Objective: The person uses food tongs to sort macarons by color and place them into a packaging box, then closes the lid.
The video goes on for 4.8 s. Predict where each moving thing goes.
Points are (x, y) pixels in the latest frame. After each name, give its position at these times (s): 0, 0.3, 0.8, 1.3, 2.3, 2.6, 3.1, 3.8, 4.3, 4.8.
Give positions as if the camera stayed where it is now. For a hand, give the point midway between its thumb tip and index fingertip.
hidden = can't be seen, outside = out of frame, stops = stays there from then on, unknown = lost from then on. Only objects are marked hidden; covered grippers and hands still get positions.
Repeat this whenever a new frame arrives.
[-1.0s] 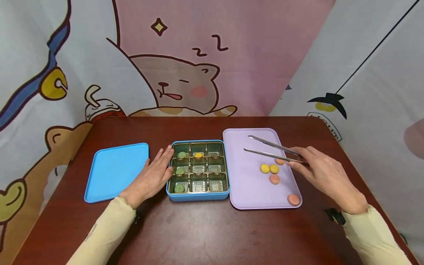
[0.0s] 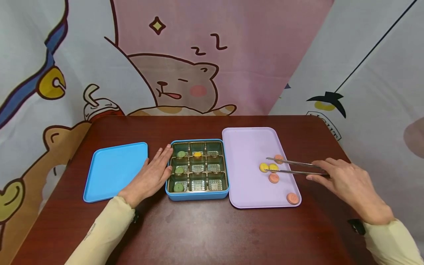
metal food tongs: (313, 169) (311, 170) (310, 169) (308, 169) (303, 169) (300, 169) (293, 166) (281, 161) (269, 158) (256, 158)
yellow macaron: (264, 168) (264, 168) (264, 165) (264, 165) (259, 162) (256, 161) (248, 158) (236, 153) (223, 154) (209, 157)
right hand: (316, 173) (314, 175) (314, 174) (310, 174) (306, 173) (303, 172) (296, 170) (284, 164) (273, 162) (258, 161)

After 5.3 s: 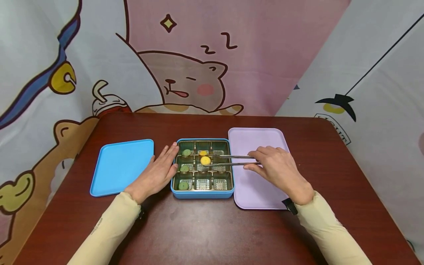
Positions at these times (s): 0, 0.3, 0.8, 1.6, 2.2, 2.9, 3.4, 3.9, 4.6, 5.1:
metal food tongs: (252, 160) (251, 160) (249, 160) (248, 158) (254, 159) (276, 158) (309, 166) (324, 175) (327, 179) (326, 179)
right hand: (252, 164) (250, 163) (249, 162) (248, 160) (258, 162) (282, 162) (316, 171) (329, 179) (332, 183) (329, 184)

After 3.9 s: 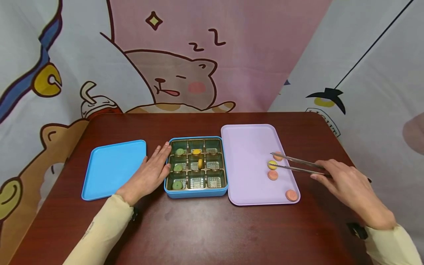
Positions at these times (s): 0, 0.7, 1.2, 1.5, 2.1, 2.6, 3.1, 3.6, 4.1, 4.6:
metal food tongs: (315, 169) (319, 173) (318, 173) (317, 174) (315, 174) (313, 172) (295, 169) (273, 168) (250, 171) (239, 168)
yellow macaron: (272, 165) (272, 165) (272, 165) (272, 165) (273, 165) (270, 163) (251, 161) (227, 166) (205, 176) (196, 179)
right hand: (321, 173) (324, 176) (321, 177) (321, 177) (319, 177) (317, 176) (298, 172) (274, 170) (250, 172) (240, 171)

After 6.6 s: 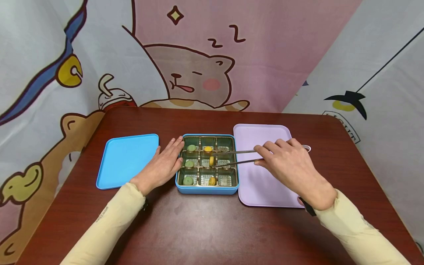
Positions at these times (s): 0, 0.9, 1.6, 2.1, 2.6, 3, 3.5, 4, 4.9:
metal food tongs: (257, 155) (247, 142) (239, 142) (246, 145) (247, 154) (246, 154) (238, 154) stops
right hand: (261, 155) (254, 141) (243, 137) (250, 147) (253, 155) (250, 154) (243, 153) (242, 150) (241, 149)

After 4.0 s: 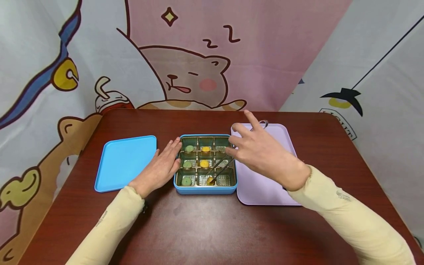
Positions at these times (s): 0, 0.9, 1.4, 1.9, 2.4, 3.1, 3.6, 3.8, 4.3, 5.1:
metal food tongs: (233, 152) (232, 152) (254, 157) (287, 159) (303, 160) (322, 170) (333, 178) stops
right hand: (239, 149) (239, 148) (260, 157) (292, 164) (306, 165) (324, 175) (334, 181) stops

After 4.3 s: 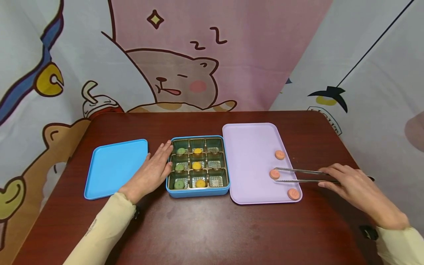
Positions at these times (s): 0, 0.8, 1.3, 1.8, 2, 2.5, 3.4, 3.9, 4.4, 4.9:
metal food tongs: (322, 177) (321, 175) (321, 174) (316, 170) (312, 167) (298, 161) (278, 151) (266, 144) (257, 140) (250, 139)
pink macaron: (274, 174) (274, 174) (276, 173) (270, 169) (265, 167) (251, 161) (233, 151) (222, 144) (215, 143) (212, 146)
right hand: (325, 180) (323, 179) (323, 179) (318, 174) (313, 171) (298, 165) (279, 154) (267, 145) (258, 141) (251, 142)

